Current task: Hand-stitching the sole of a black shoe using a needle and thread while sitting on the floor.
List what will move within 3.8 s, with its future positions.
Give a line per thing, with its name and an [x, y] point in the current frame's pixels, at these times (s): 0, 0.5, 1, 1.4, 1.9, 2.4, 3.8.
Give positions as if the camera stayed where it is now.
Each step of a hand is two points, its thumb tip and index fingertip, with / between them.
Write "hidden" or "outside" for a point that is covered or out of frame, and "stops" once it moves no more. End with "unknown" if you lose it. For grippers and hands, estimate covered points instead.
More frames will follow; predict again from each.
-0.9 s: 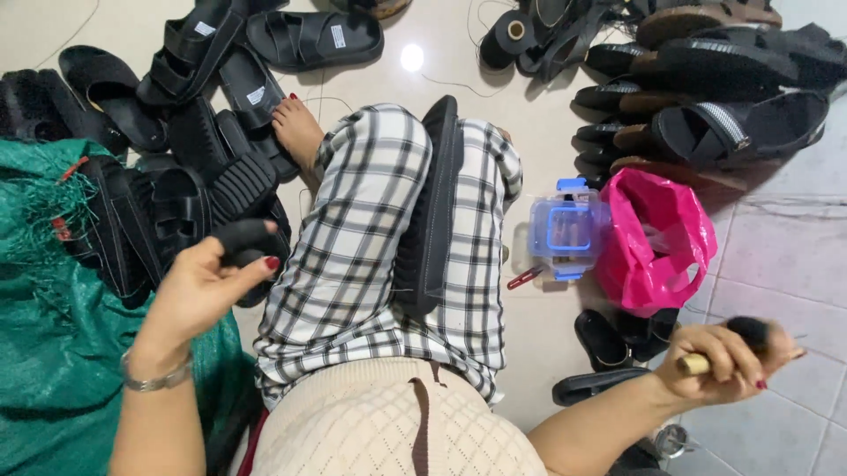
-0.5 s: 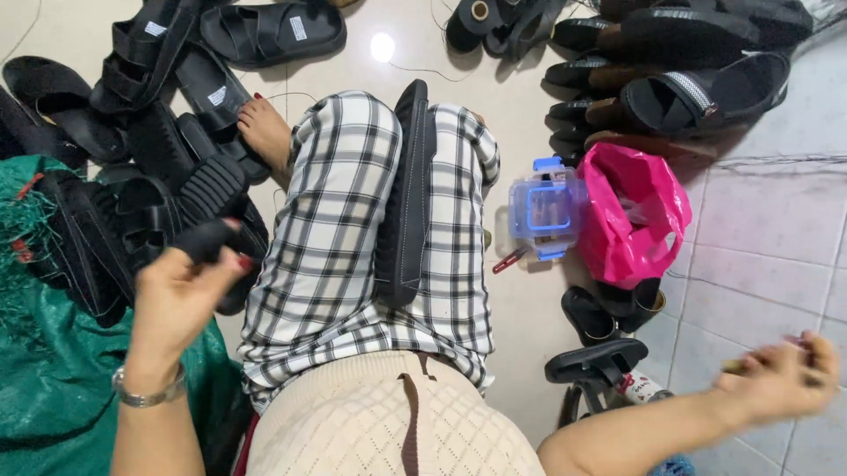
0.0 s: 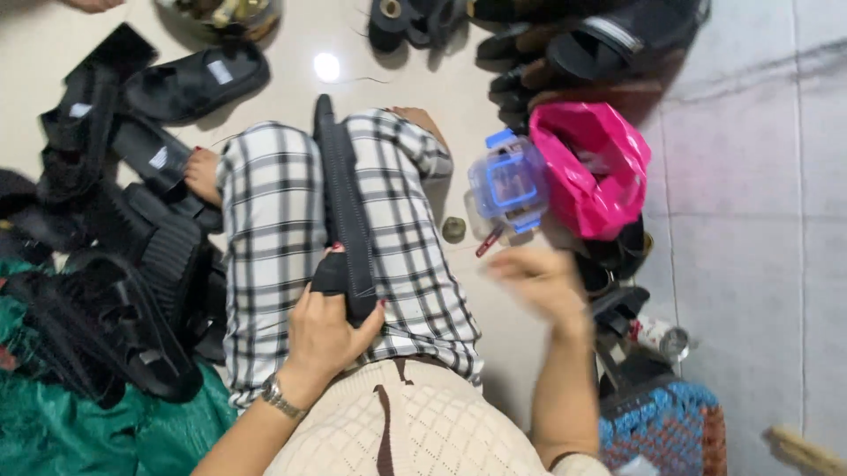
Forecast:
wooden-handled stitching awl with thread: [753, 312] [765, 330] [423, 312] [483, 295] [637, 296] [672, 300] [416, 302]
black sandal with white stitching: [344, 205] [344, 209] [344, 218] [336, 216] [343, 218] [343, 214] [367, 223]
left hand: [382, 303]/[342, 250] [380, 303]/[352, 268] [379, 315]/[345, 261] [377, 316]/[340, 259] [381, 316]/[344, 259] [305, 324]/[296, 306] [381, 343]/[350, 264]
right hand: [507, 281]/[497, 260] [767, 299]/[781, 299] [407, 326]/[400, 294] [461, 296]/[457, 286] [609, 287]/[614, 275] [646, 290]/[650, 284] [419, 316]/[381, 298]

